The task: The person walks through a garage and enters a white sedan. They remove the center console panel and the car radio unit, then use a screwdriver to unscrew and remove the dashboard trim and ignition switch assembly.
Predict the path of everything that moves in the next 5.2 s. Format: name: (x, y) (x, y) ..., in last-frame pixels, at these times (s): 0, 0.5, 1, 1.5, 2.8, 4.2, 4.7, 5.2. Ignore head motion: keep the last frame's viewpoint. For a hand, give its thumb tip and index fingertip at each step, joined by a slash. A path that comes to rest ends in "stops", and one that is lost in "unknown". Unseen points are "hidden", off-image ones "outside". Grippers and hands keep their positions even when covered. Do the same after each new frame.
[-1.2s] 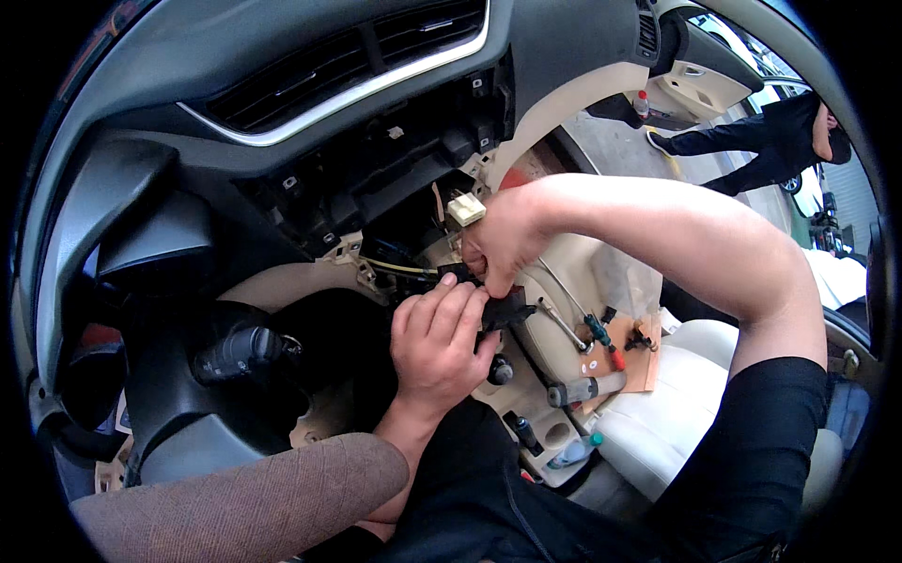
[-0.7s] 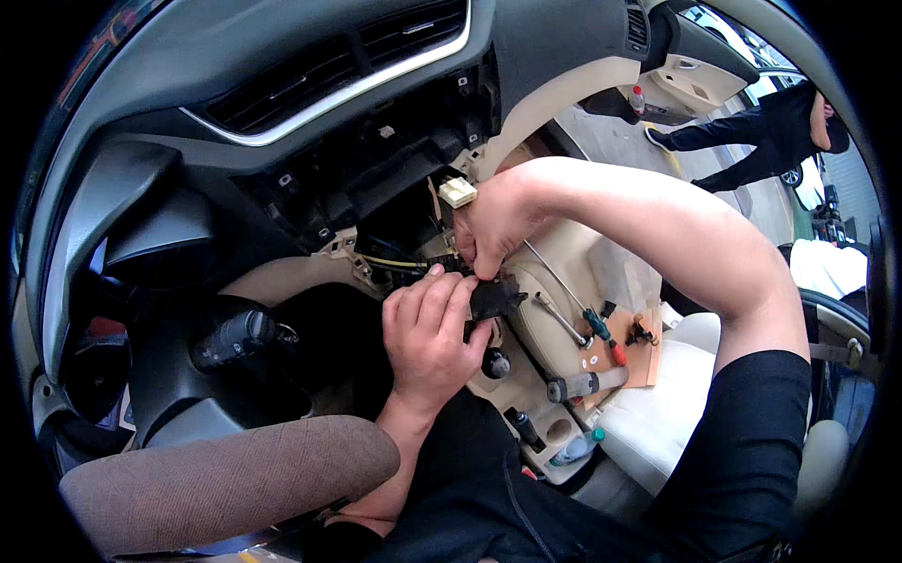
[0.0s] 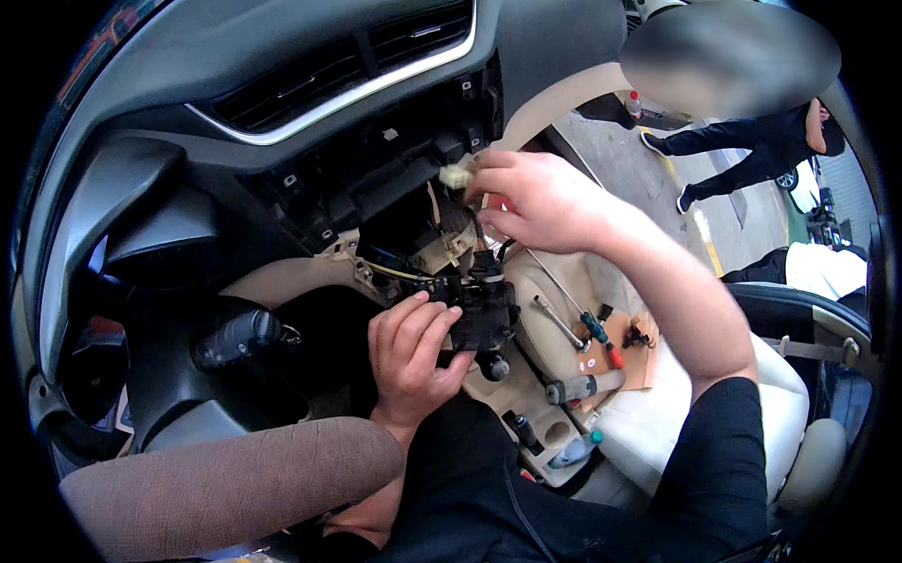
black climate control unit: (469, 310) (444, 333) (445, 335) (455, 325) (455, 346) (458, 347) (452, 340) (461, 329)
white wiring connector: (454, 176) (414, 248) stops
left hand: (462, 343)/(457, 313) (464, 375)/(417, 325) (432, 361)/(393, 329) (421, 322)/(404, 297) (416, 334)/(430, 315) (417, 322)/(428, 312) (377, 311)/(391, 315) (389, 316)/(395, 319)
right hand: (491, 219)/(481, 202) (493, 304)/(486, 290) (490, 326)/(486, 289) (500, 288)/(486, 263) (487, 353)/(490, 303) (488, 350)/(486, 299) (495, 334)/(490, 285) (512, 292)/(502, 257)

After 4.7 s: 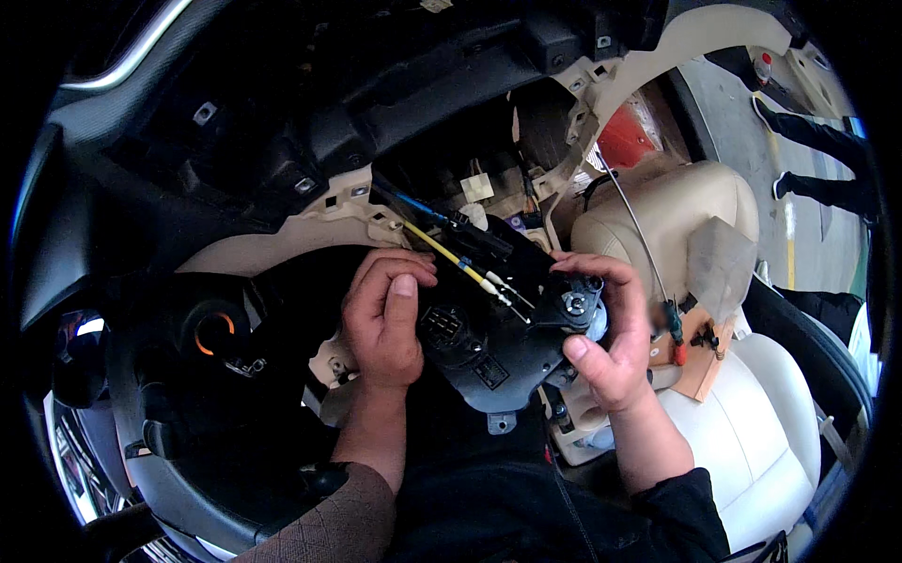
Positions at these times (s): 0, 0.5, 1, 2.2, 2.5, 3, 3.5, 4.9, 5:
black climate control unit: (507, 338) (523, 319) (554, 284) (539, 313) (551, 299) (515, 187) (504, 179) (537, 176) (537, 176)
left hand: (409, 276)/(430, 278) (423, 290)/(434, 290) (462, 314)/(463, 295) (413, 345)/(351, 320) (430, 325)/(342, 286) (446, 249)/(405, 197) (473, 267)/(434, 227) (514, 317)/(500, 310) (526, 324)/(515, 319)
right hand: (568, 349)/(578, 266) (608, 295)/(603, 225) (633, 225)/(602, 177) (595, 278)/(579, 244) (607, 322)/(589, 240) (572, 261)/(600, 193) (568, 239)/(591, 187) (575, 274)/(569, 276) (578, 280)/(570, 285)

